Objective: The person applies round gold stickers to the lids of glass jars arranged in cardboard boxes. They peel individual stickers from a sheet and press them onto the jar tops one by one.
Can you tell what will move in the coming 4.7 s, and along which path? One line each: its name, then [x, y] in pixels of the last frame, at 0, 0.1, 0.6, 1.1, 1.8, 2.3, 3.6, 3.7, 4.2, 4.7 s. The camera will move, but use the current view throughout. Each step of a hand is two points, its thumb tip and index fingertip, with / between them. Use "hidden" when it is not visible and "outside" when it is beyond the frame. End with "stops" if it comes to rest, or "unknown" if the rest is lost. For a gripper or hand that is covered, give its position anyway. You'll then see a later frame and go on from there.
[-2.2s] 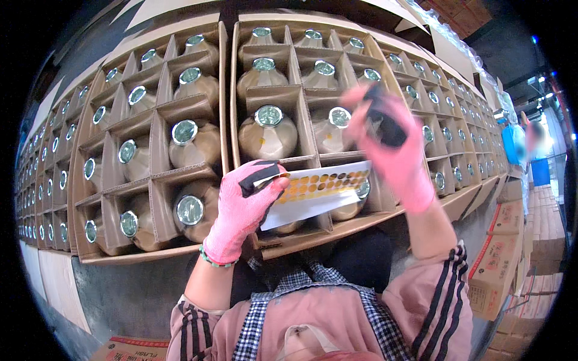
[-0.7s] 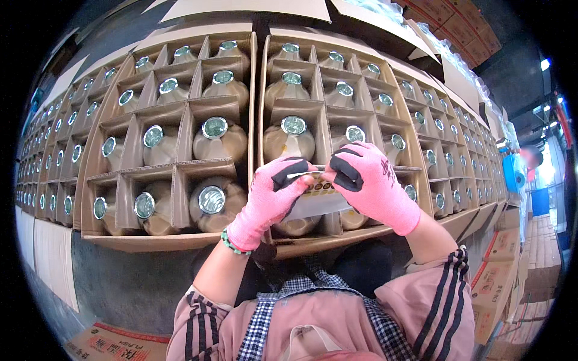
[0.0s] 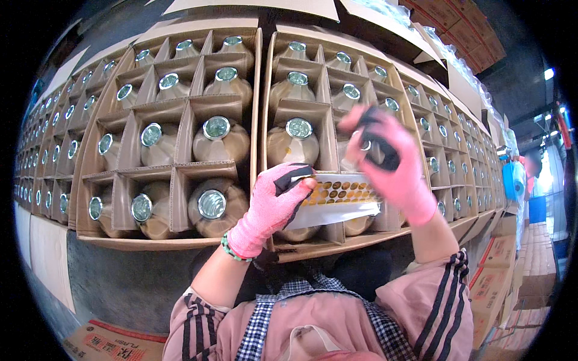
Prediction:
white sheet of round gold stickers: [334, 199] [345, 202] [342, 201] [335, 194] [317, 194] [335, 185] [328, 190] [332, 188] [323, 199] [325, 196]
left hand: [315, 183]/[312, 176] [319, 185]/[315, 179] [321, 185]/[317, 178] [314, 175]/[311, 169] [304, 169]/[308, 167] [302, 164]/[305, 170] [310, 167]/[311, 167] [311, 169]/[313, 165] [309, 176]/[313, 168] [307, 175]/[312, 168]
right hand: [355, 150]/[355, 140] [362, 102]/[365, 97] [345, 101]/[341, 89] [339, 157]/[348, 143] [330, 174]/[325, 163] [330, 129]/[328, 116] [326, 168]/[340, 156] [334, 167]/[345, 156] [336, 177]/[332, 166] [330, 175]/[334, 164]

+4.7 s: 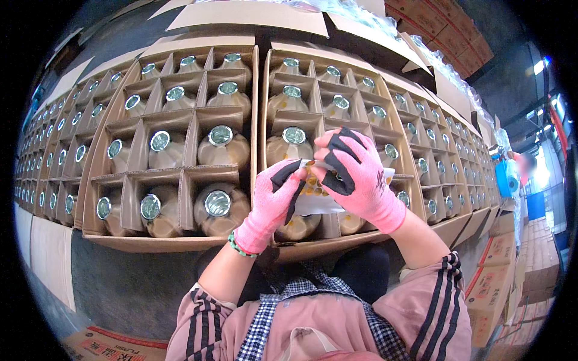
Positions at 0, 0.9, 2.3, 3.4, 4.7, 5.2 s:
white sheet of round gold stickers: [318, 190] [311, 159] [303, 121] [378, 210] [371, 208] [370, 204]
left hand: [302, 174]/[306, 168] [269, 134]/[271, 134] [266, 109]/[268, 112] [350, 191]/[346, 187] [342, 182]/[342, 179] [339, 178]/[339, 173]
right hand: [321, 170]/[324, 159] [396, 135]/[397, 128] [371, 80]/[373, 75] [404, 208]/[408, 195] stops

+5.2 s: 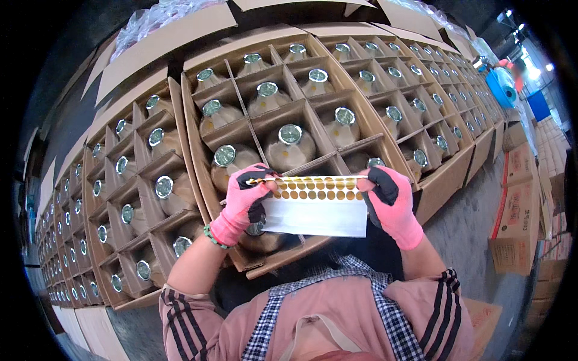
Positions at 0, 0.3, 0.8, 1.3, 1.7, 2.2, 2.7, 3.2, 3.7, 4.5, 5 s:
white sheet of round gold stickers: [316, 204] [312, 201] [311, 196] [309, 195] [309, 194] [309, 197] [308, 195] [309, 194] [310, 195] [303, 182] [211, 123]
left hand: [272, 188]/[275, 180] [267, 185]/[270, 176] [266, 181]/[267, 175] [264, 180]/[265, 174] [265, 180]/[266, 175] [264, 181]/[265, 174] [262, 179]/[264, 172] [263, 180]/[263, 173] [262, 181]/[261, 173] [250, 167]/[251, 161] [180, 141]/[182, 140]
right hand: [362, 189]/[364, 175] [360, 185]/[361, 166] [356, 177]/[356, 164] [359, 184]/[353, 171] [358, 183]/[351, 166] [361, 189]/[351, 179] [356, 184]/[351, 168] [359, 185]/[349, 167] [358, 185]/[348, 167] [364, 164]/[363, 154] [284, 60]/[285, 52]

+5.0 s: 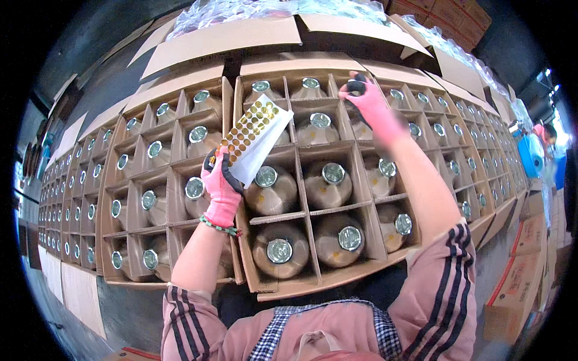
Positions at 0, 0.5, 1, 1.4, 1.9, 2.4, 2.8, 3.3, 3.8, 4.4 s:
white sheet of round gold stickers: [256, 140] [261, 145] [263, 145] [264, 152] [272, 153] [272, 153] [268, 154] [267, 152] [264, 155] [273, 150]
left hand: [221, 149]/[222, 147] [224, 153]/[224, 152] [229, 153]/[228, 151] [233, 151]/[232, 148] [237, 147]/[238, 145] [237, 147]/[238, 145] [238, 148]/[237, 146] [236, 147]/[238, 145] [237, 147]/[238, 144] [244, 148]/[244, 147]
right hand: [341, 96]/[343, 88] [301, 100]/[301, 85] [302, 86]/[299, 83] [277, 129]/[276, 116] [293, 126]/[290, 119] [285, 124]/[284, 115] [290, 130]/[282, 120] [290, 126]/[280, 119] [301, 134]/[295, 134] [259, 93]/[261, 86]

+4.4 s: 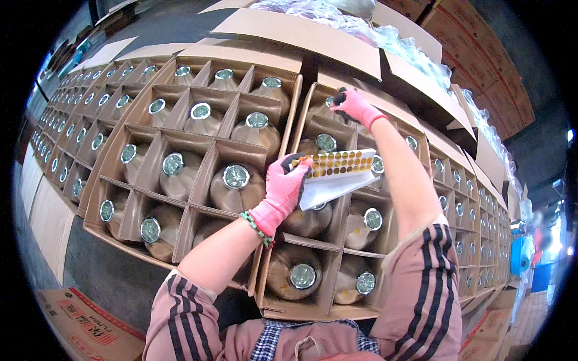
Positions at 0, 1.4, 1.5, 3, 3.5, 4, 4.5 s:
white sheet of round gold stickers: [336, 176] [335, 169] [332, 168] [224, 358] [215, 358] [201, 329] [190, 350]
left hand: [310, 161]/[307, 159] [305, 156]/[302, 152] [305, 154]/[302, 150] [188, 336]/[188, 326] [182, 335]/[183, 326] [144, 304]/[141, 291] [155, 325]/[162, 313]
right hand: [332, 110]/[335, 103] [410, 285]/[417, 276] [409, 295]/[416, 286] [279, 355]/[269, 357] outside [272, 351]/[267, 350] [221, 263]/[219, 258]

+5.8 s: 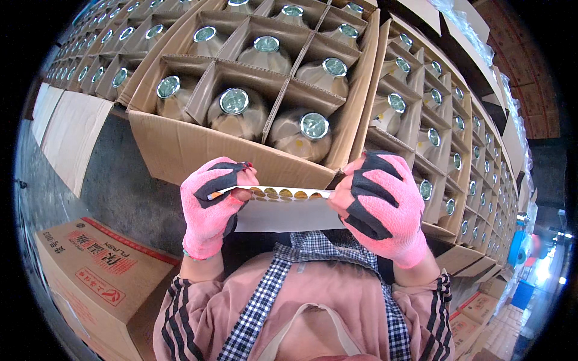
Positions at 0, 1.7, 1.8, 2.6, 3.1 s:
white sheet of round gold stickers: [284, 207] [335, 156] [332, 150] [335, 209] [367, 213]
left hand: [251, 201]/[248, 184] [191, 221]/[170, 207] [175, 254]/[152, 247] [145, 233]/[127, 229] [224, 154]/[190, 141]
right hand: [346, 211]/[342, 199] [380, 178]/[390, 156] [382, 173]/[391, 153] [385, 215]/[385, 204] [391, 214]/[399, 210]

